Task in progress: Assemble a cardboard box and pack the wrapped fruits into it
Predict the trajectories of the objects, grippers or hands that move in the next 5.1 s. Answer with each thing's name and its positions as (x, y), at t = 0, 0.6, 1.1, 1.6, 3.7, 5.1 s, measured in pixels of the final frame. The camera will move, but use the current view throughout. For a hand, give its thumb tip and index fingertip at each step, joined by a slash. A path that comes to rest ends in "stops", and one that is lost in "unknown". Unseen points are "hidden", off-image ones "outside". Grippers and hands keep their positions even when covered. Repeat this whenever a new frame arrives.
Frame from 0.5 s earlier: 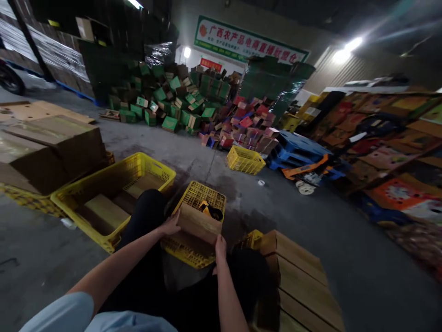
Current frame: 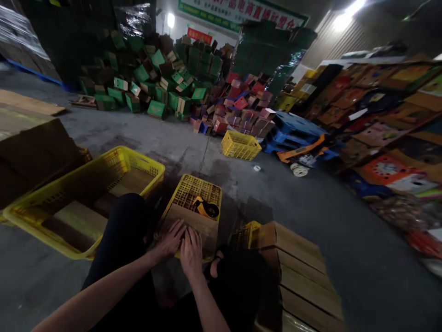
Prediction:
left hand: (179, 239)/(185, 227) (178, 236)/(185, 225) (191, 253)/(198, 240) (185, 240)/(190, 226) (199, 240)/(204, 230) (184, 243)/(188, 226)
right hand: (186, 240)/(186, 229) (186, 236)/(187, 225) (188, 229)/(189, 220) (197, 231)/(200, 224) (177, 244)/(180, 234) (200, 233)/(207, 227)

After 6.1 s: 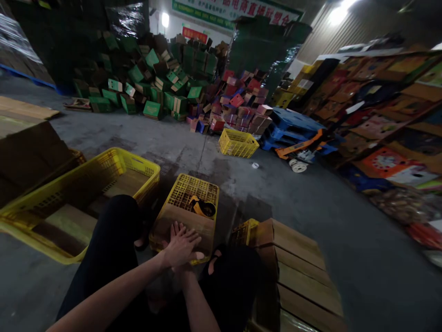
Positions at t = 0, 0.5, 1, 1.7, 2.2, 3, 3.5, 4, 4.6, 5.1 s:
left hand: (199, 251)/(204, 238) (189, 239)/(192, 228) (173, 236)/(168, 220) (181, 227)/(182, 214) (180, 231)/(177, 215) (173, 232)/(170, 215) (186, 247)/(192, 232) (174, 227)/(171, 211) (189, 236)/(188, 221) (185, 235)/(181, 220)

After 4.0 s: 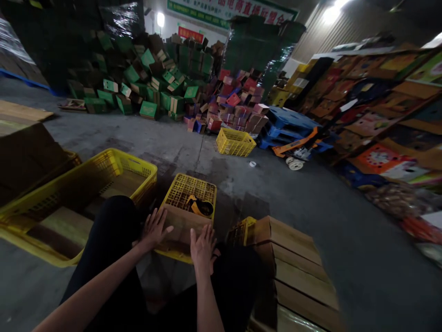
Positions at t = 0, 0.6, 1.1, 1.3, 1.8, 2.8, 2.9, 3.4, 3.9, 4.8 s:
left hand: (172, 226)/(168, 211) (186, 235)/(185, 220) (182, 234)/(179, 219) (187, 243)/(187, 226) (174, 236)/(167, 220) (176, 231)/(173, 214) (181, 237)/(179, 218) (171, 227)/(167, 211) unknown
right hand: (192, 230)/(206, 225) (190, 232)/(198, 222) (181, 239)/(190, 225) (182, 243)/(187, 228) (184, 243)/(197, 231) (190, 235)/(202, 225) (183, 239)/(192, 226) (197, 230)/(211, 227) (205, 230)/(217, 219) (164, 230)/(174, 211)

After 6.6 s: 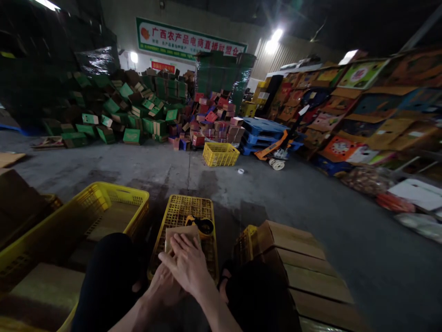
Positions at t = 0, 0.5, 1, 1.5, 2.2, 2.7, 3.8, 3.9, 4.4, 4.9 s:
small brown cardboard box: (182, 249) (183, 252) (184, 261) (184, 260) (185, 251) (186, 248) (187, 248) (187, 248) stops
right hand: (161, 255)/(169, 236) (189, 258)/(196, 233) (196, 284)/(200, 255) (197, 277)/(197, 258) (194, 272)/(194, 250) (193, 266)/(191, 245) (177, 263)/(176, 239) (182, 261)/(184, 237) (195, 268)/(203, 243) (201, 269)/(204, 249)

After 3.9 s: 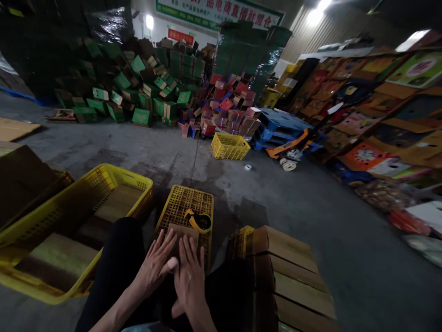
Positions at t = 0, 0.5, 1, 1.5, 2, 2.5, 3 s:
left hand: (175, 258)/(176, 235) (174, 254)/(169, 231) (174, 254)/(168, 231) (166, 242)/(167, 229) (158, 238)/(154, 229) (155, 235)/(155, 228) (166, 255)/(164, 238)
right hand: (176, 259)/(180, 238) (188, 268)/(198, 246) (192, 271)/(198, 252) (181, 265)/(191, 242) (170, 261)/(176, 244) (200, 260)/(204, 253) (191, 263)/(203, 251)

